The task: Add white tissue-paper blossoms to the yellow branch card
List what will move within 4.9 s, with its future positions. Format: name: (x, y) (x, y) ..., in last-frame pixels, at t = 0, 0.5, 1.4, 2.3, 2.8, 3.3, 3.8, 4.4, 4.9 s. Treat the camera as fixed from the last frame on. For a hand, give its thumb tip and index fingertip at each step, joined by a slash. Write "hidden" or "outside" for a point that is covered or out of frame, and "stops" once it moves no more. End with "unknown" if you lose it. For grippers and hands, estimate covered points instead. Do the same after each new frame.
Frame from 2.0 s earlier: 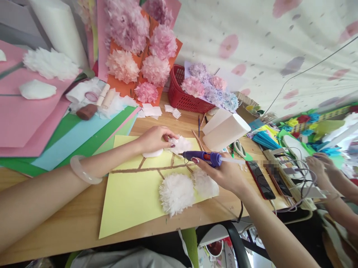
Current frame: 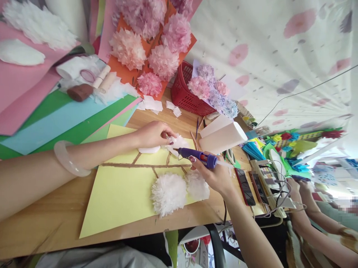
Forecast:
blue hot glue gun: (201, 158) (206, 159) (208, 161) (208, 160) (201, 159) (198, 160) (201, 164) (203, 168) (208, 165)
right hand: (191, 158)/(195, 168) (194, 158)/(198, 168) (193, 160)/(199, 172) (195, 160)/(202, 172) (189, 160)/(198, 171) (185, 161)/(200, 173) unknown

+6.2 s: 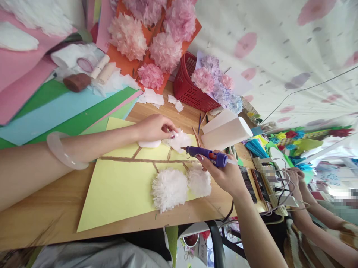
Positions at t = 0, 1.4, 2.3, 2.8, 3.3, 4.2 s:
blue hot glue gun: (211, 156) (208, 160) (214, 159) (219, 158) (251, 189) (301, 204)
long pale wooden stick: (197, 138) (197, 138) (197, 138) (197, 138) (197, 138) (201, 147)
left hand: (174, 136)/(177, 133) (174, 136)/(177, 133) (173, 136)/(176, 133) (174, 136)/(177, 133) (180, 136)/(176, 131) (185, 121)/(177, 120)
right hand: (199, 156)/(203, 167) (194, 160)/(204, 171) (200, 159)/(207, 170) (206, 154)/(206, 168) (240, 177)/(226, 184) (214, 165)/(213, 159)

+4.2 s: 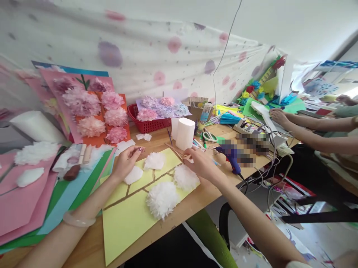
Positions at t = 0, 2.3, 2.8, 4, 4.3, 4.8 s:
long pale wooden stick: (178, 153) hidden (214, 164) (211, 164) stops
left hand: (144, 149)/(144, 149) (86, 156)/(85, 148) (90, 155)/(85, 150) (59, 139)/(62, 135) (84, 150)/(84, 150) (89, 146)/(87, 147)

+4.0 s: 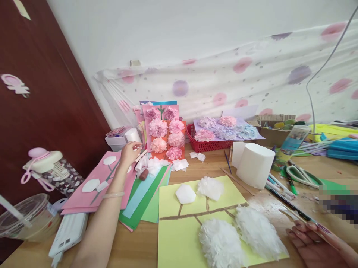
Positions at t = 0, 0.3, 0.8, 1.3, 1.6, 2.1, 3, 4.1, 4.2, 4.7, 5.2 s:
long pale wooden stick: (310, 229) (312, 233) (313, 229) outside (263, 245) (251, 262) (254, 265) (235, 266) (235, 267) (224, 261) (219, 254)
small white tissue-paper piece: hidden hidden (159, 157) (195, 176) (210, 210) (213, 222) (213, 221) (208, 216) (208, 217) (211, 222) (208, 208)
left hand: (142, 149)/(143, 146) (152, 160)/(152, 159) (156, 157)/(155, 158) (190, 180)/(188, 171) (212, 218)/(211, 200) (213, 220)/(211, 215) (211, 220)/(210, 218) (212, 215)/(203, 196) (211, 215)/(203, 194) (210, 215)/(204, 196) (202, 205)/(200, 193)
right hand: (308, 226)/(309, 228) (312, 225)/(311, 229) (311, 228)/(310, 227) (312, 227)/(317, 227) (229, 221)/(236, 220) (222, 225)/(228, 228) (221, 224)/(230, 232) (218, 228)/(218, 234) (217, 231)/(216, 233) (214, 233)/(209, 229) (203, 227)/(209, 231)

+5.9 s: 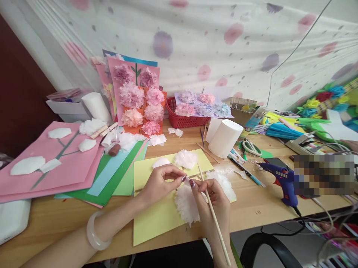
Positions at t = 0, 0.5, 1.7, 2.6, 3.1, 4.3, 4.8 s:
long pale wooden stick: (213, 212) (210, 210) (205, 212) (228, 202) (210, 190) (216, 203) (226, 203)
small white tissue-paper piece: (186, 179) (189, 183) (192, 179) (197, 163) (190, 162) hidden hidden
left hand: (185, 179)/(186, 178) (183, 181)/(187, 182) (193, 180)/(191, 176) (179, 168)/(180, 172) (180, 168)/(178, 170) (173, 166)/(171, 171) (134, 134)/(137, 132)
right hand: (192, 184)/(200, 193) (192, 183)/(198, 192) (197, 184)/(196, 195) (218, 178)/(215, 179) (203, 178)/(205, 190) (213, 190)/(206, 196) (255, 211)/(228, 213)

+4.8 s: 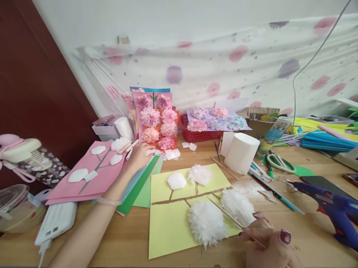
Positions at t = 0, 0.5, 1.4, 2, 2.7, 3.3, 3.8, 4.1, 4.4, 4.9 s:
long pale wooden stick: (242, 226) (256, 242) (248, 238) (245, 234) (255, 245) (221, 209) (213, 205) (209, 207) (216, 213) (207, 212)
small white tissue-paper piece: hidden hidden (186, 195) (183, 196) (189, 194) (194, 181) (190, 180) (190, 181) hidden hidden
left hand: (151, 149)/(153, 148) (156, 155)/(162, 145) (186, 193)/(187, 177) (184, 197)/(183, 195) (188, 188)/(185, 186) (193, 179)/(194, 177) (195, 195)/(191, 171) (196, 196)/(190, 175) (194, 194)/(190, 175) (183, 174)/(190, 175)
right hand: (277, 240)/(246, 239) (274, 231)/(244, 245) (255, 220)/(236, 238) (251, 217)/(233, 234) (269, 232)/(242, 240) (223, 198)/(213, 207) (212, 196)/(206, 204) (205, 198)/(202, 205) (222, 206)/(208, 213) (210, 199)/(199, 213)

